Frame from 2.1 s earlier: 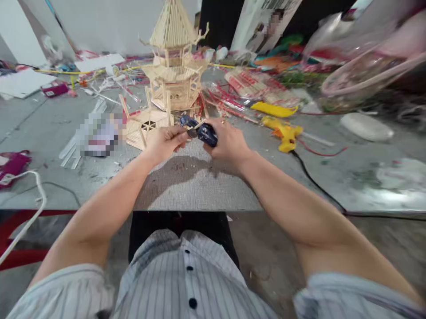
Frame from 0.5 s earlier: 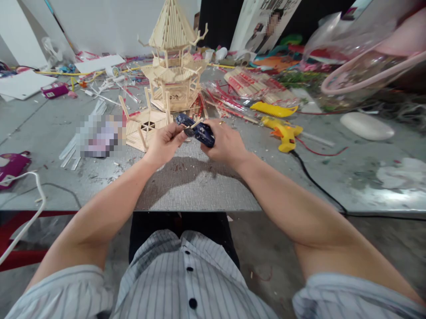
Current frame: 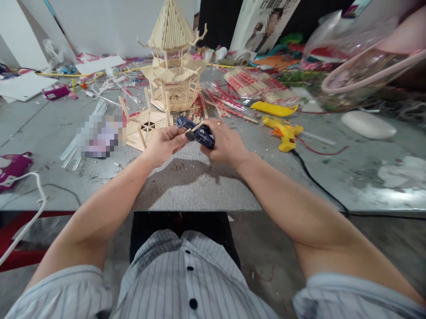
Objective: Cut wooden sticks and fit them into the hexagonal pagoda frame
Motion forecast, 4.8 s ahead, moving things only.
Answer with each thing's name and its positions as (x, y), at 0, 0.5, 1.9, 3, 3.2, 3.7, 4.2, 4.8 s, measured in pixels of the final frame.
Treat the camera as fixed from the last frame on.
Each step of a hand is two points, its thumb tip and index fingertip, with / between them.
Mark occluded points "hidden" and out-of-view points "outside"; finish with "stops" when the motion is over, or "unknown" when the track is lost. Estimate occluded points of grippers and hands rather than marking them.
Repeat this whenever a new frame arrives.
right hand: (202, 147)/(197, 126) (202, 147)/(198, 127) (201, 146)/(198, 127) (201, 145)/(201, 135) (202, 144)/(200, 131) (201, 146)/(198, 125) stops

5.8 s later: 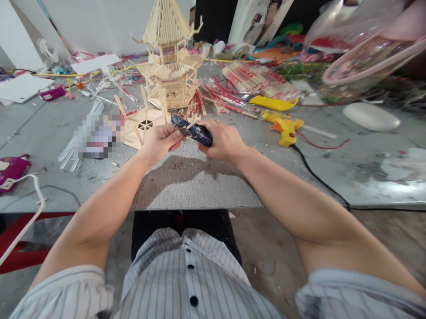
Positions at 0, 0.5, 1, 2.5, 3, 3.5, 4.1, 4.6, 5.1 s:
dark blue cutting pliers: (196, 131) (198, 128) (196, 129) (206, 155) (204, 156) (205, 156) (205, 155) (205, 155) (208, 150)
thin wooden sticks: (186, 128) (186, 124) (187, 126) (182, 142) hidden hidden hidden hidden hidden
left hand: (188, 130)/(181, 142) (185, 127)/(183, 139) (185, 128)/(178, 144) (183, 140)/(179, 149) stops
right hand: (201, 145)/(196, 128) (201, 142)/(197, 123) (201, 143)/(196, 124) (201, 160)/(204, 163) (199, 161)/(201, 162) (198, 161)/(201, 162) stops

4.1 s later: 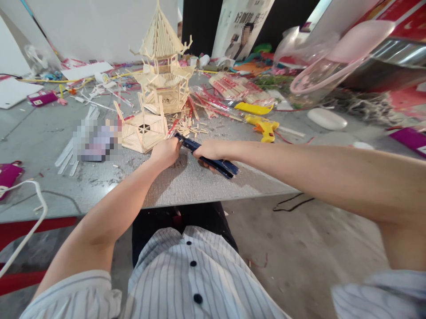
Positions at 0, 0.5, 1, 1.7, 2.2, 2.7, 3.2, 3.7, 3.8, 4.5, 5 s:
dark blue cutting pliers: (203, 153) (204, 153) (207, 148) (211, 140) (207, 123) (203, 127) stops
thin wooden sticks: hidden hidden hidden (178, 139) (179, 140) (180, 146) (181, 149) stops
left hand: (180, 143)/(176, 148) (180, 142)/(176, 148) (180, 142)/(176, 148) (181, 140)/(179, 149) (181, 143)/(183, 146) (184, 147)/(188, 144) (188, 148)/(190, 146) (191, 147)/(190, 147) (191, 147)/(189, 147) (184, 152)/(181, 155) (190, 148)/(182, 158)

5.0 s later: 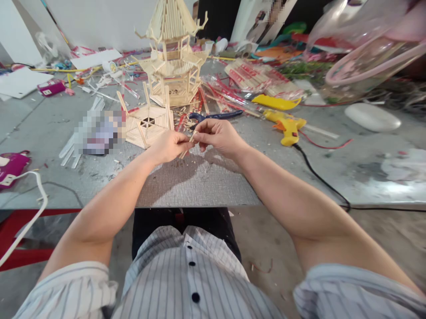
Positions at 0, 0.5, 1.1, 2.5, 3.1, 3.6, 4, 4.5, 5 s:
thin wooden sticks: (188, 146) (185, 139) (161, 142) (160, 141) (160, 140) stops
left hand: (195, 145)/(185, 156) (176, 118)/(174, 125) (142, 142)/(145, 137) (154, 139)/(155, 138) (153, 136)/(154, 136) (153, 136)/(155, 135) (149, 144)/(156, 134) (146, 144)/(154, 137) (145, 142)/(153, 138)
right hand: (189, 138)/(197, 134) (193, 130)/(197, 129) (168, 128)/(169, 128) (169, 133)/(169, 130) (170, 132)/(173, 128) (163, 136)/(159, 132) stops

